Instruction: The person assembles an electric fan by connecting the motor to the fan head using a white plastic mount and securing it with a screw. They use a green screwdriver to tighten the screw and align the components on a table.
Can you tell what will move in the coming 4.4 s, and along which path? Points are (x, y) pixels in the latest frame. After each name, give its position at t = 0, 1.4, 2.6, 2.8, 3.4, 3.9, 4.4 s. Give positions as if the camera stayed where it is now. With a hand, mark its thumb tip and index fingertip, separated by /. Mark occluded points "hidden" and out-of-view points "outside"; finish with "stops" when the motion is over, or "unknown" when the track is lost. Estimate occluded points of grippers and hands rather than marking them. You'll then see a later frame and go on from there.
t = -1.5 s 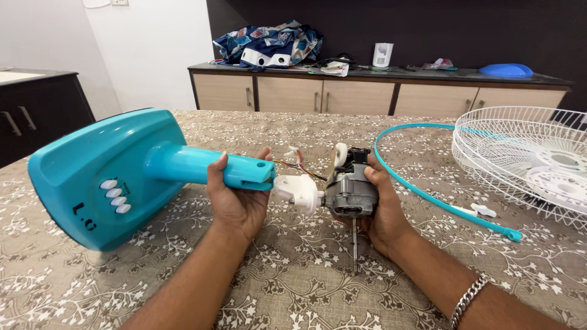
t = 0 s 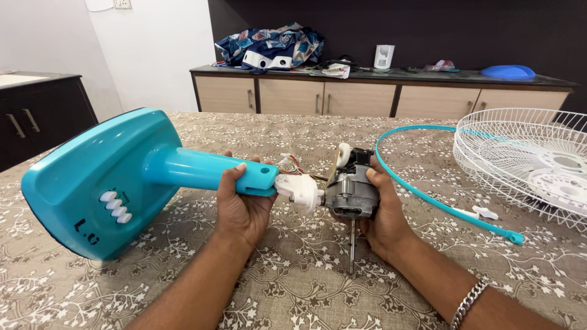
teal fan base with neck: (128, 179) (140, 181) (138, 182) (141, 181) (139, 176) stops
grey fan motor with white mount: (349, 192) (345, 188) (340, 196) (339, 198) stops
left hand: (242, 168)/(229, 154) (266, 170)/(275, 171) (273, 177)/(270, 175) (273, 178)/(273, 177) (268, 179)/(268, 179) stops
right hand: (370, 171)/(356, 160) (361, 165)/(358, 158) (350, 170)/(340, 178) (348, 171)/(336, 181) (356, 176)/(348, 185) (354, 183)/(350, 192) (355, 176)/(350, 191)

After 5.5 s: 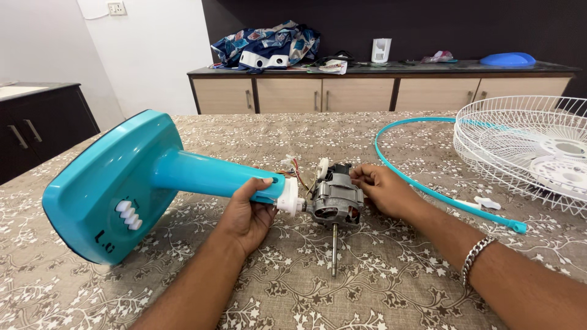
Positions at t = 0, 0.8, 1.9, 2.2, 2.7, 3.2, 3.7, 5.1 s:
grey fan motor with white mount: (336, 197) (337, 199) (328, 196) (330, 197) (334, 189) (316, 198) (307, 207) (309, 208)
white cylindrical plastic pin: (468, 204) (468, 204) (468, 204) (468, 204) (468, 204) (468, 204) (468, 204) (361, 179)
left hand: (268, 179)/(267, 178) (267, 180)/(268, 178) (266, 172)/(275, 178) (267, 178)/(274, 185) (276, 181)/(277, 181) (258, 170)/(263, 177) (253, 177)/(256, 188) (334, 180)/(331, 181)
right hand: (351, 182)/(351, 183) (355, 183)/(346, 183) (323, 186)/(330, 175) (330, 184)/(332, 170) (336, 165)/(343, 158) (316, 214)/(331, 183) (359, 199)/(357, 192) (370, 191)/(365, 190)

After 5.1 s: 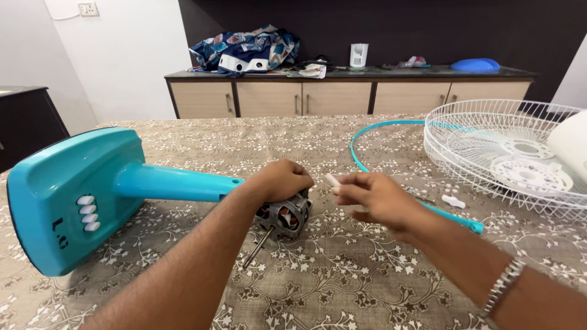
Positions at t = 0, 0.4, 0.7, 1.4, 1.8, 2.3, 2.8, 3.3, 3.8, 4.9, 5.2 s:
white cylindrical plastic pin: (333, 182) (331, 202) (321, 203) (319, 204) (317, 203) (315, 203) (317, 203) (316, 204) (314, 203) (317, 205) (321, 209)
left hand: (309, 183)/(307, 184) (309, 180)/(308, 183) (309, 185)/(307, 186) (310, 185)/(299, 191) (311, 185)/(297, 192) (311, 185)/(298, 192) (310, 184)/(297, 191) (311, 185)/(298, 192) (310, 187)/(302, 192) stops
right hand: (344, 193)/(340, 192) (333, 212)/(331, 204) (327, 215)/(326, 206) (330, 212)/(331, 196) (325, 210)/(328, 200) (326, 201)/(330, 204) (318, 210)/(332, 197) (320, 211)/(329, 194) (319, 210)/(325, 192) (328, 208)/(326, 200) (330, 204)/(332, 206)

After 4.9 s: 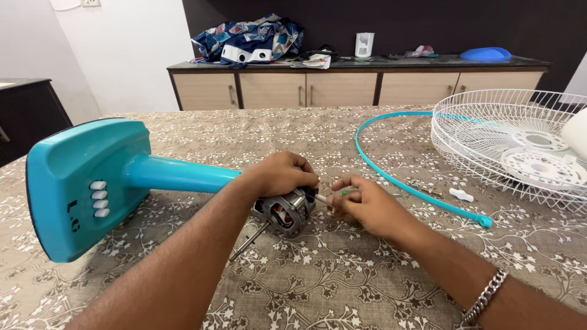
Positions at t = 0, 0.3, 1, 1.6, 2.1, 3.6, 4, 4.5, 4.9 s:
right hand: (332, 201)/(331, 192) (335, 197)/(336, 199) (329, 211)/(329, 194) (330, 210)/(326, 200) (328, 204)/(325, 205) (332, 197)/(330, 208) (328, 200)/(327, 197) (332, 199)/(331, 204) (329, 207)/(329, 192)

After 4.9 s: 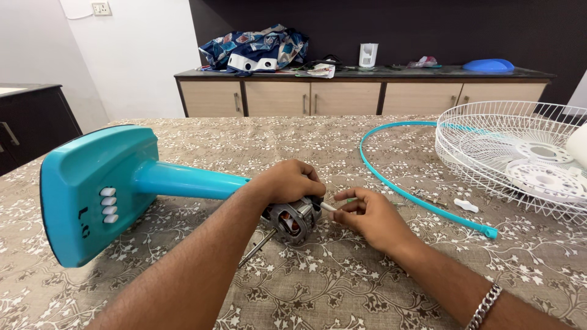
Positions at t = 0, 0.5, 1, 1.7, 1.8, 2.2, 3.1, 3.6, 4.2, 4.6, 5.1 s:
teal fan base with neck: (121, 189) (121, 189) (121, 189) (121, 189) (121, 189) (114, 187) (95, 183) (84, 189) (98, 174) (126, 168) (144, 167)
grey fan motor with white mount: (292, 216) (291, 216) (292, 214) (295, 208) (295, 208) (288, 206) (311, 183) (310, 188) (310, 184) (312, 190) (325, 189)
white cylindrical plastic pin: (329, 207) (330, 209) (331, 207) hidden hidden hidden hidden hidden hidden (330, 228) (354, 216)
left hand: (320, 194)/(316, 191) (319, 194)/(315, 190) (326, 189)/(316, 188) (192, 171)/(177, 181) (214, 178)/(202, 188) (236, 168)/(246, 181) (233, 172)/(245, 174) (229, 185)/(237, 170) (229, 172)/(239, 165) (216, 157)/(233, 161) (242, 174)/(245, 181)
right hand: (335, 215)/(335, 200) (329, 223)/(335, 204) (332, 218)/(345, 190) (291, 239)/(319, 169) (285, 260)/(301, 174) (276, 243)/(290, 181) (318, 219)/(301, 173) (311, 228)/(311, 173) (314, 170)/(317, 152) (316, 161)/(312, 172) (318, 177)/(328, 165)

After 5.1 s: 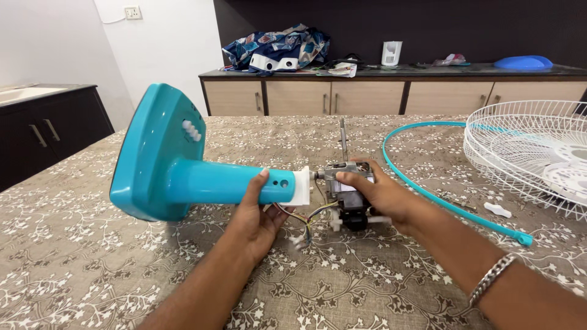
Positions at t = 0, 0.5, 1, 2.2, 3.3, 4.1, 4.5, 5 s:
teal fan base with neck: (176, 165) (168, 169) (160, 172) (170, 170) (171, 169) stops
grey fan motor with white mount: (348, 191) (348, 192) (350, 194) (353, 194) (357, 199) stops
white cylindrical plastic pin: (378, 219) (368, 224) (367, 227) (375, 228) (377, 230) (377, 230) (377, 230) hidden
white wing knob screw: (498, 210) (498, 210) (498, 210) (498, 210) (498, 210) (493, 212) (442, 119) (296, 177)
left hand: (265, 173)/(268, 180) (264, 177)/(268, 177) (258, 178)/(265, 174) (267, 184)/(275, 181) (266, 184)/(274, 182) (269, 184)/(275, 180) (268, 184)/(275, 181) (268, 185)/(281, 177)
right hand: (341, 178)/(350, 167) (341, 176)/(353, 172) (345, 177)/(357, 170) (389, 157)/(379, 160) (466, 190)/(469, 188) (486, 219)/(484, 206) (443, 116)/(432, 118) (294, 180)/(292, 170)

